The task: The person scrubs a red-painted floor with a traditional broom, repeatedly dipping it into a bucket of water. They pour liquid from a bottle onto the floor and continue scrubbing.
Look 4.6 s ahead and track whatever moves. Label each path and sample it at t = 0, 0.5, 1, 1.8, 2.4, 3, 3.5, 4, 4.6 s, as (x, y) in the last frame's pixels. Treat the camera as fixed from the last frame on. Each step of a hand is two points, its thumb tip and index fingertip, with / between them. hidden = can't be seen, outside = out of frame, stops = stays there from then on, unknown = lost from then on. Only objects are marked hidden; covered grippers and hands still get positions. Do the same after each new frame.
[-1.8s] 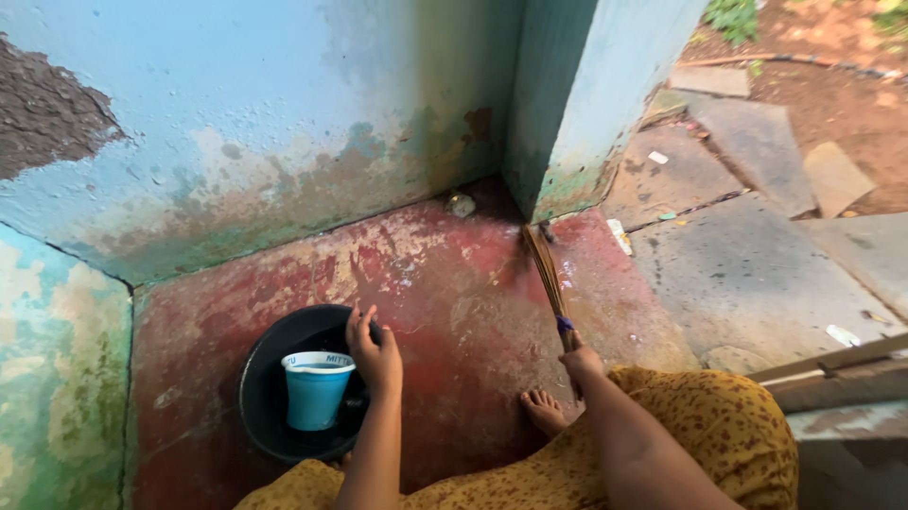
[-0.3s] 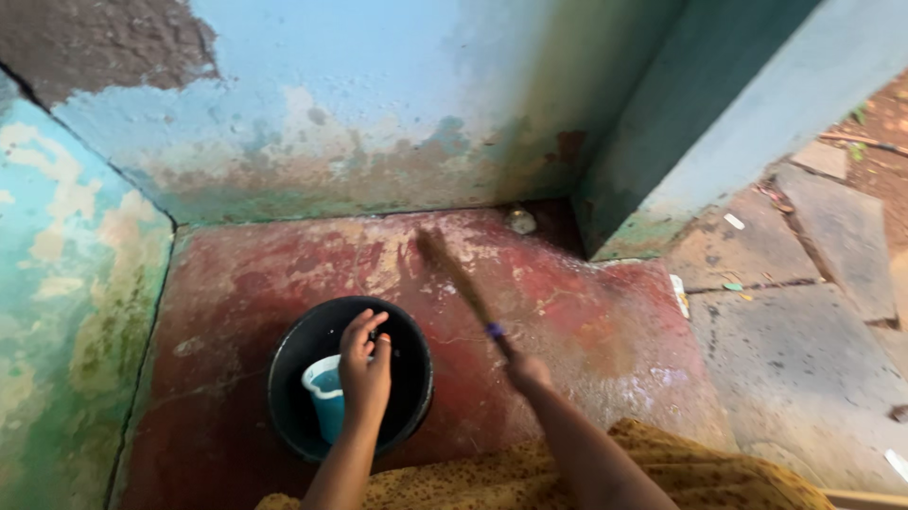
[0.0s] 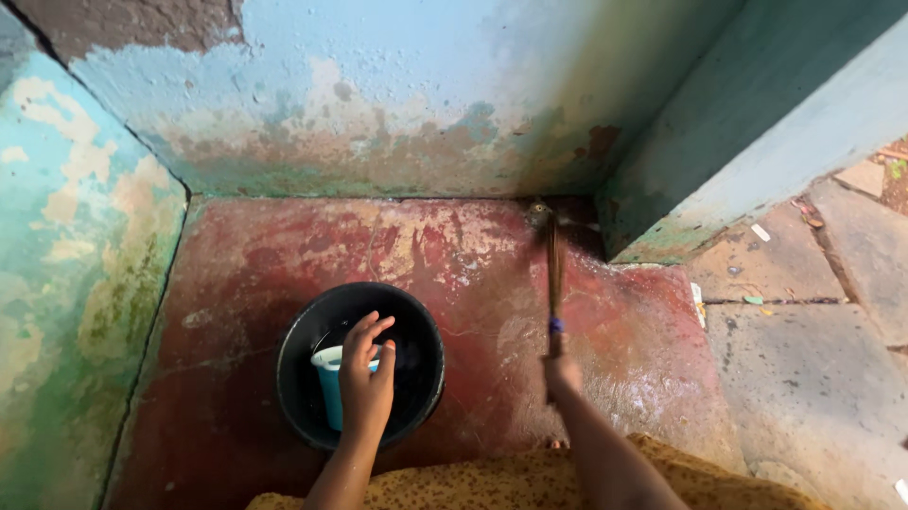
stick broom with blue band: (555, 300) (541, 311) (521, 320) (546, 337) stops
left hand: (390, 340)/(390, 320) (398, 339)/(400, 320) (400, 379)/(397, 359) (384, 433)/(396, 414) (358, 437)/(373, 415) (415, 323)/(424, 309) (356, 383)/(361, 384) (358, 368)/(375, 356) (486, 338)/(492, 316)
right hand: (543, 354)/(551, 363) (525, 370)/(545, 348) (518, 381)/(536, 350) (526, 318)/(523, 320) (374, 371)/(381, 372) (436, 306)/(428, 309) (391, 379)/(398, 380) (378, 360)/(381, 374) (527, 308)/(522, 305)

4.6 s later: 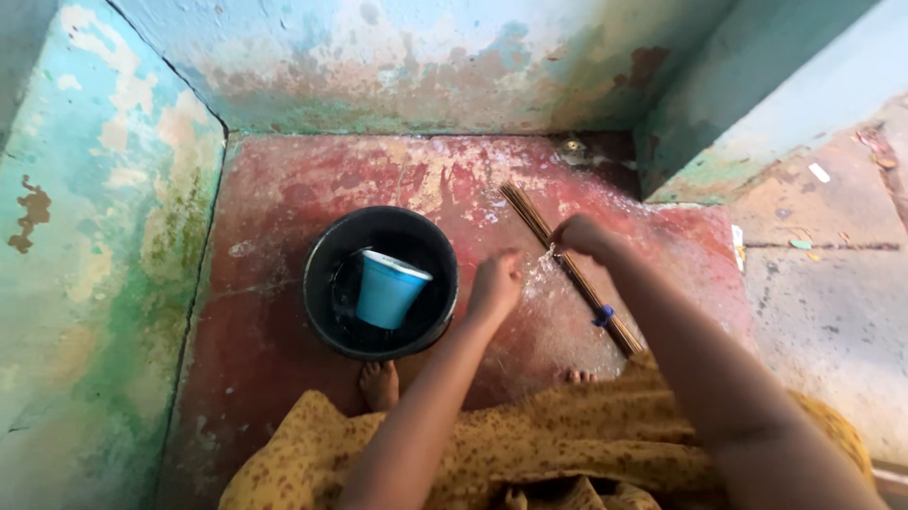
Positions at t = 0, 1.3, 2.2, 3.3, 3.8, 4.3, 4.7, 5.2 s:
clear plastic bottle of red liquid: hidden hidden outside outside outside outside outside (437, 261)
small white bottle cap: hidden hidden outside outside outside outside outside (406, 255)
left hand: (512, 270)/(518, 249) (292, 390)/(273, 372) (335, 363)/(352, 382) (518, 457)/(512, 426) (334, 323)/(336, 314) outside outside (435, 240)/(419, 216)
right hand: (555, 245)/(550, 243) (713, 274)/(723, 228) (752, 338)/(770, 341) (624, 328)/(619, 313) (547, 310)/(544, 298) (548, 314)/(544, 300) (545, 310)/(540, 295) (537, 298)/(533, 250)

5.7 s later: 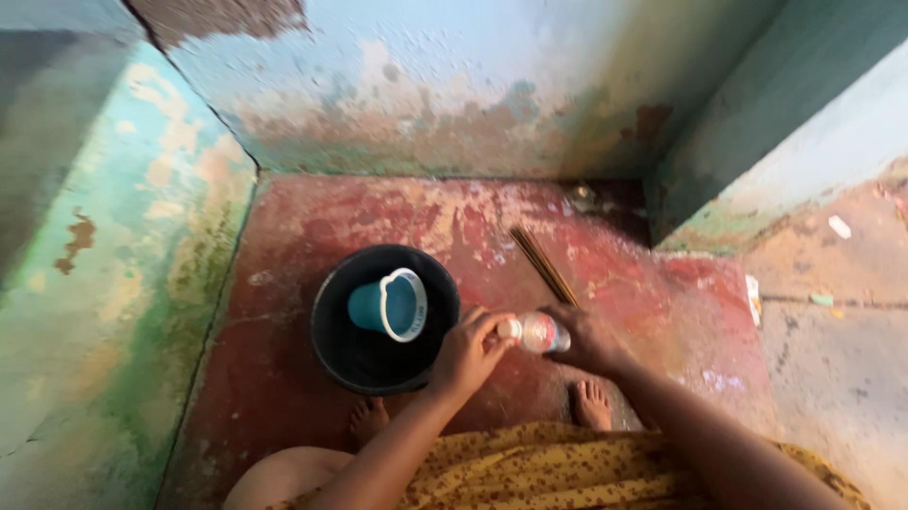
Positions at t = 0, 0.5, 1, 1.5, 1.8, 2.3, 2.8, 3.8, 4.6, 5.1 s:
clear plastic bottle of red liquid: (539, 333) (554, 313) (624, 262) (628, 249) (619, 238) (613, 236) (618, 236) (618, 236) (645, 228) (704, 249)
small white bottle cap: (505, 329) (509, 308) (465, 295) (457, 299) (462, 303) (461, 307) (461, 306) (462, 307) hidden hidden
left hand: (513, 340)/(508, 319) (511, 323)/(508, 312) (472, 308)/(464, 297) (469, 310)/(459, 299) (477, 314)/(465, 303) (478, 314)/(467, 304) (478, 316)/(467, 305) (478, 315)/(468, 306) (539, 404)/(540, 398) (517, 414)/(517, 403)
right hand: (542, 352)/(536, 313) (555, 338)/(554, 293) (627, 287)/(614, 235) (638, 266)/(622, 226) (637, 256)/(612, 220) (637, 254)/(606, 221) (637, 254)/(606, 222) (642, 255)/(609, 220) (633, 267)/(653, 203) (691, 279)/(702, 221)

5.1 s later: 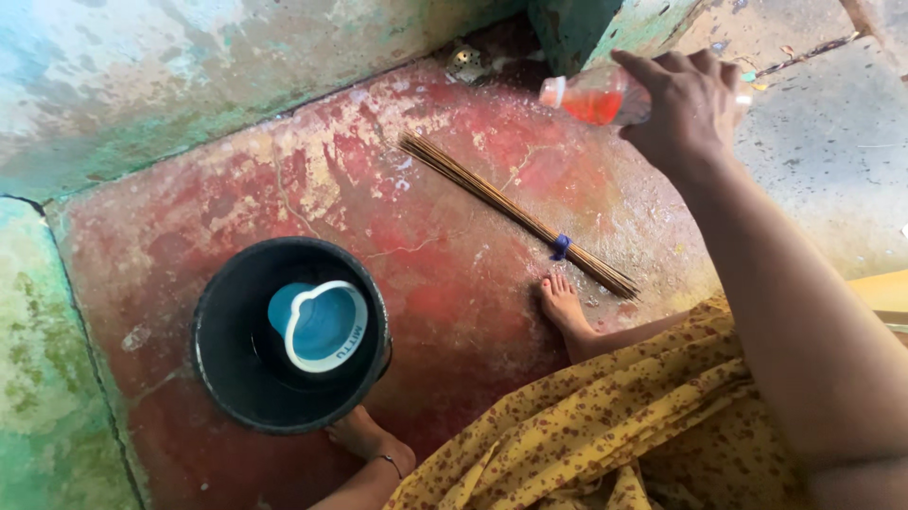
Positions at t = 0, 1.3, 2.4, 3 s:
clear plastic bottle of red liquid: (631, 96) (689, 86) (665, 76) (625, 85)
small white bottle cap: hidden (387, 303) (413, 276) (407, 274)
left hand: (477, 460)/(474, 438) (405, 313)/(399, 283) (431, 287)/(418, 270) (425, 282)/(405, 260)
right hand: (624, 134)/(619, 54) (712, 109)/(680, 58) (654, 126)/(675, 39) (597, 109)/(619, 42)

